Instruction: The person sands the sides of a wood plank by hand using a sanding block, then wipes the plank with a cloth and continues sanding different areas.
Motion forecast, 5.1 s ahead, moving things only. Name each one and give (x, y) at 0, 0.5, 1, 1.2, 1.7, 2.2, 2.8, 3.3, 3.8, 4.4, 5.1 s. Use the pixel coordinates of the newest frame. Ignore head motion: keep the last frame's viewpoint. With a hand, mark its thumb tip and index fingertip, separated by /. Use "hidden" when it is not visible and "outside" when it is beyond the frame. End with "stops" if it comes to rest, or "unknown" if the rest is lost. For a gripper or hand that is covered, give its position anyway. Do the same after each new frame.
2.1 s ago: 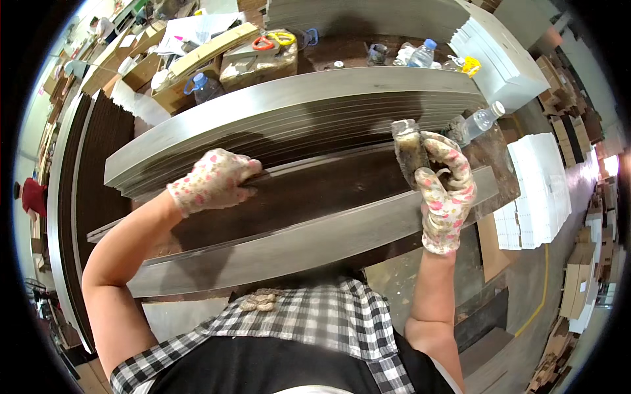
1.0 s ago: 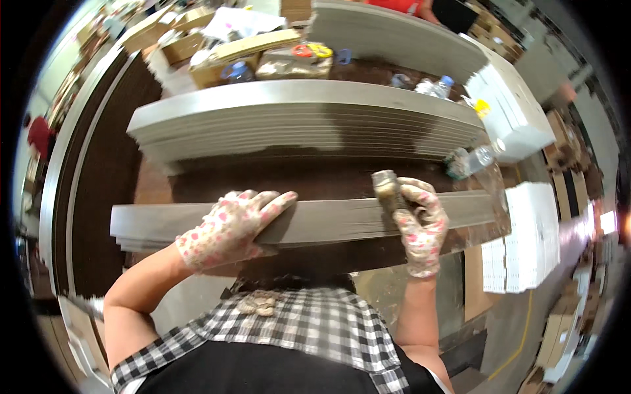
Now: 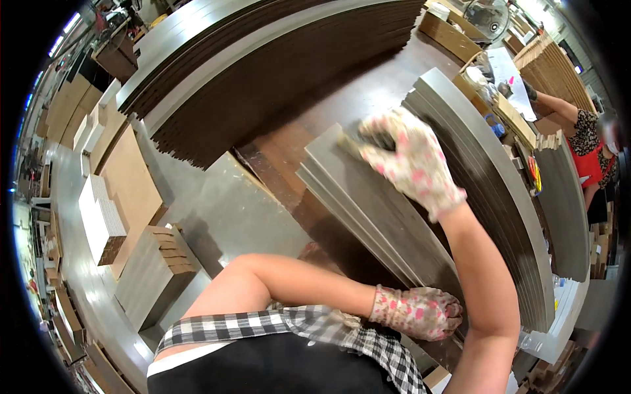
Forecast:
gray sanding block: (359, 141) (320, 119) (342, 118) (415, 193) (338, 122) (471, 269) (492, 314) (499, 342) (508, 371) (480, 363) (303, 136)
long gray wood plank: (419, 250) (428, 249) (419, 246) (428, 264) (410, 248) (402, 259) (415, 275) (417, 281) (427, 283) (427, 272) (417, 253)
left hand: (436, 332)/(452, 323) (442, 335)/(455, 325) (442, 339)/(459, 327) (437, 336)/(452, 320) (438, 336)/(461, 327) (420, 324)/(435, 326) (446, 327)/(479, 314) (441, 323)/(483, 306) (446, 316)/(477, 296) (450, 315)/(479, 295) (294, 264)/(305, 255)
right hand: (360, 151)/(369, 133) (324, 125)/(324, 111) (347, 131)/(354, 107) (424, 216)/(425, 187) (344, 137)/(350, 113) (468, 288)/(480, 271) (486, 329)/(498, 316) (498, 353)/(507, 341) (502, 378)/(509, 372) (469, 365)/(488, 365) (302, 161)/(306, 135)

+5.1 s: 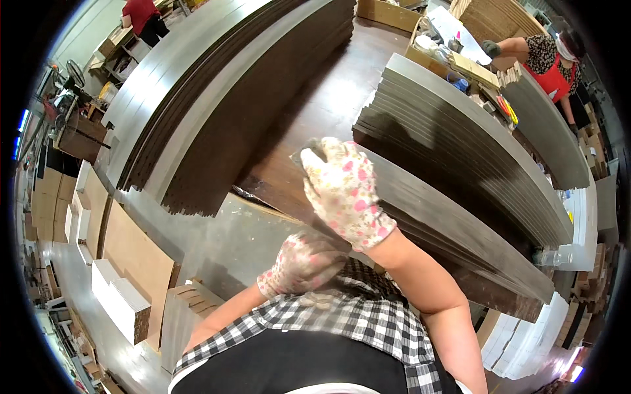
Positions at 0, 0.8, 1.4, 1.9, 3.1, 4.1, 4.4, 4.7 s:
gray sanding block: (307, 154) (524, 295) (533, 257) (521, 239) (575, 239) (507, 234) (433, 201) (307, 133)
long gray wood plank: (429, 209) (429, 209) (429, 209) (428, 223) (259, 25) (195, 71) stops
left hand: (336, 268)/(344, 256) (466, 273)/(476, 274) (489, 276)/(508, 243) (327, 115)/(322, 82) (241, 73)/(219, 34) (332, 137)/(353, 115) (403, 250)/(412, 242) (404, 252)/(417, 243)
right hand: (312, 176)/(309, 152) (517, 301)/(531, 295) (527, 267)/(542, 258) (518, 248)/(530, 237) (572, 260)/(579, 247) (507, 247)/(515, 231) (437, 216)/(442, 193) (312, 141)/(311, 126)

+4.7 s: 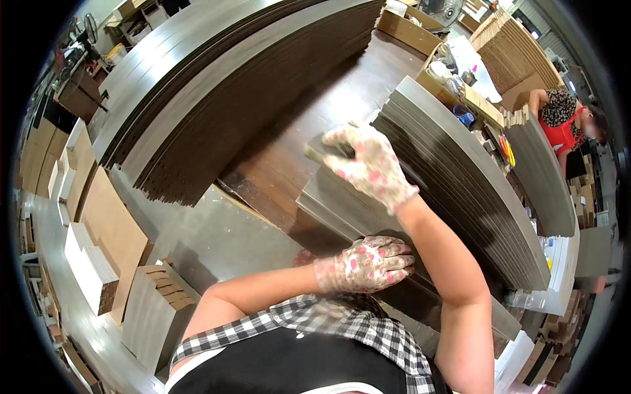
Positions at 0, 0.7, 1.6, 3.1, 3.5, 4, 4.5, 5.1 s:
gray sanding block: (325, 149) (478, 279) (517, 325) (384, 223) (471, 304) (507, 343) (478, 312) (445, 272)
long gray wood plank: (403, 242) (430, 260) (430, 260) (430, 260) (430, 260) (430, 260) (430, 260) (419, 246)
left hand: (394, 275)/(407, 268) (389, 258)/(401, 256) (430, 282)/(446, 282) (385, 192)/(391, 186) (426, 193)/(435, 175) (454, 252)/(462, 244) (467, 236)/(472, 221) (464, 310)/(468, 305)
right hand: (328, 158)/(330, 142) (478, 295)/(485, 279) (514, 330)/(521, 324) (380, 242)/(385, 225) (463, 309)/(478, 303) (506, 342)/(511, 342) (468, 319)/(484, 312) (451, 284)/(451, 277)

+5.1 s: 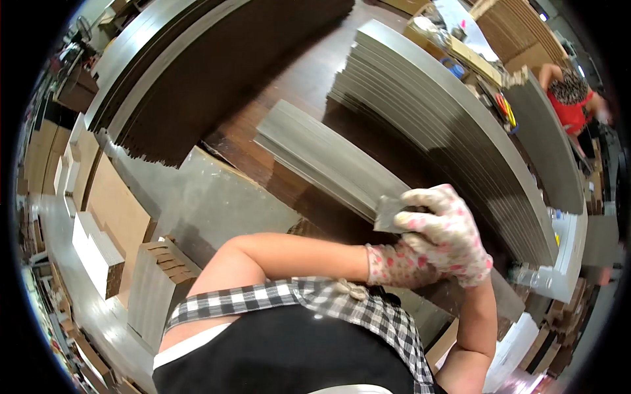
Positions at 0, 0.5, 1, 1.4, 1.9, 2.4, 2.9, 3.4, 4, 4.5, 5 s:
gray sanding block: (395, 214) (259, 114) (387, 82) (498, 250) (383, 206) (489, 310) (499, 317) (502, 290) (394, 169) (267, 112) (319, 118)
long gray wood plank: (399, 204) (411, 209) (413, 205) (392, 212) (401, 218) (407, 222) (407, 237) (403, 239) (396, 218) (405, 213) (399, 209)
left hand: (440, 279)/(447, 273) (454, 277)/(460, 270) (439, 282)/(462, 254) (301, 92)/(301, 61) (367, 125)/(377, 110) (376, 215)/(439, 194) (375, 209)/(414, 195) (389, 242)/(432, 212) (400, 261)/(414, 257) (416, 271)/(423, 260) (405, 264)/(422, 257)
right hand: (408, 234)/(402, 220) (265, 118)/(265, 106) (397, 93)/(399, 72) (496, 265)/(508, 250) (391, 230)/(393, 219) (483, 316)/(496, 312) (492, 334)/(502, 323) (492, 305)/(507, 298) (404, 186)/(404, 167) (273, 122)/(270, 110) (332, 129)/(328, 102)

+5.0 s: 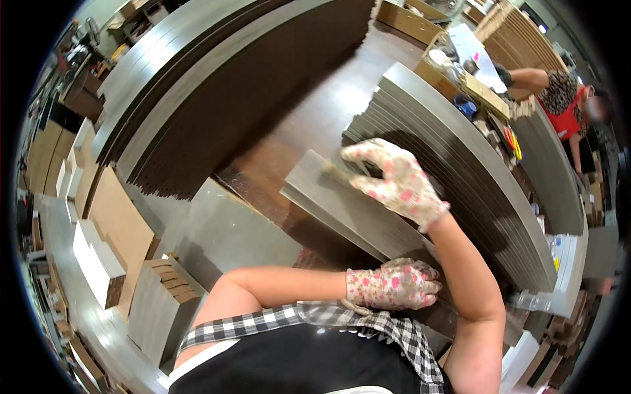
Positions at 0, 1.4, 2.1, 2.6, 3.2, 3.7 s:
gray sanding block: (341, 171) (500, 300) (524, 329) (512, 348) (497, 334) (406, 265)
long gray wood plank: (406, 242) (435, 276) (439, 276) (444, 277) (431, 258) (431, 258)
left hand: (415, 302)/(431, 296) (433, 298)/(475, 270) (434, 290)/(458, 263) (443, 300)/(461, 263) (417, 230)/(431, 208) (353, 184)/(366, 174)
right hand: (353, 183)/(349, 155) (496, 306)/(501, 297) (524, 326)/(528, 324) (508, 351)/(519, 347) (490, 334)/(503, 334) (399, 276)/(412, 258)

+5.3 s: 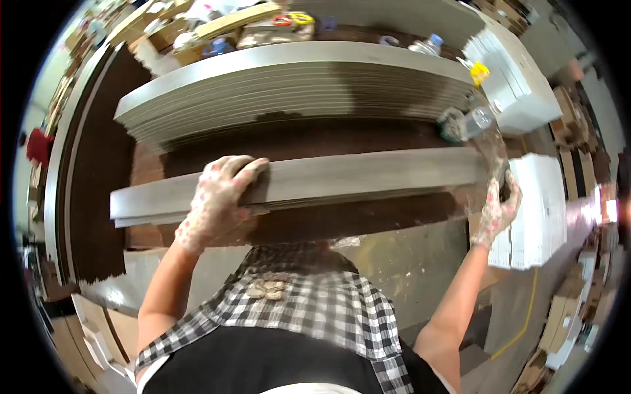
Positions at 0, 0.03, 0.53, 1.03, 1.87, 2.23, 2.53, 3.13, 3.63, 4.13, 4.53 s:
gray sanding block: (501, 178) (497, 174) (474, 159) (386, 125) (204, 182) (129, 179) (127, 218) (223, 166) (345, 152) (395, 139) (489, 151)
long gray wood plank: (311, 177) (308, 177) (138, 144) (83, 145) (72, 202) stops
left hand: (254, 209)/(258, 161) (260, 210)/(264, 162) (136, 191)/(108, 152) (96, 142)/(86, 137) (207, 229)/(203, 217) (210, 226)/(208, 213) (209, 232)/(208, 211) (210, 227)/(205, 219) (214, 218)/(209, 205) (285, 215)/(276, 169) (300, 208)/(306, 163)
right hand: (496, 182)/(508, 175) (490, 180)/(503, 172) (471, 170)/(487, 148) (389, 145)/(403, 116) (213, 192)/(202, 175) (134, 182)/(127, 173) (130, 219)/(128, 213) (227, 177)/(222, 159) (339, 155)/(348, 146) (392, 144)/(396, 140) (485, 152)/(492, 148)

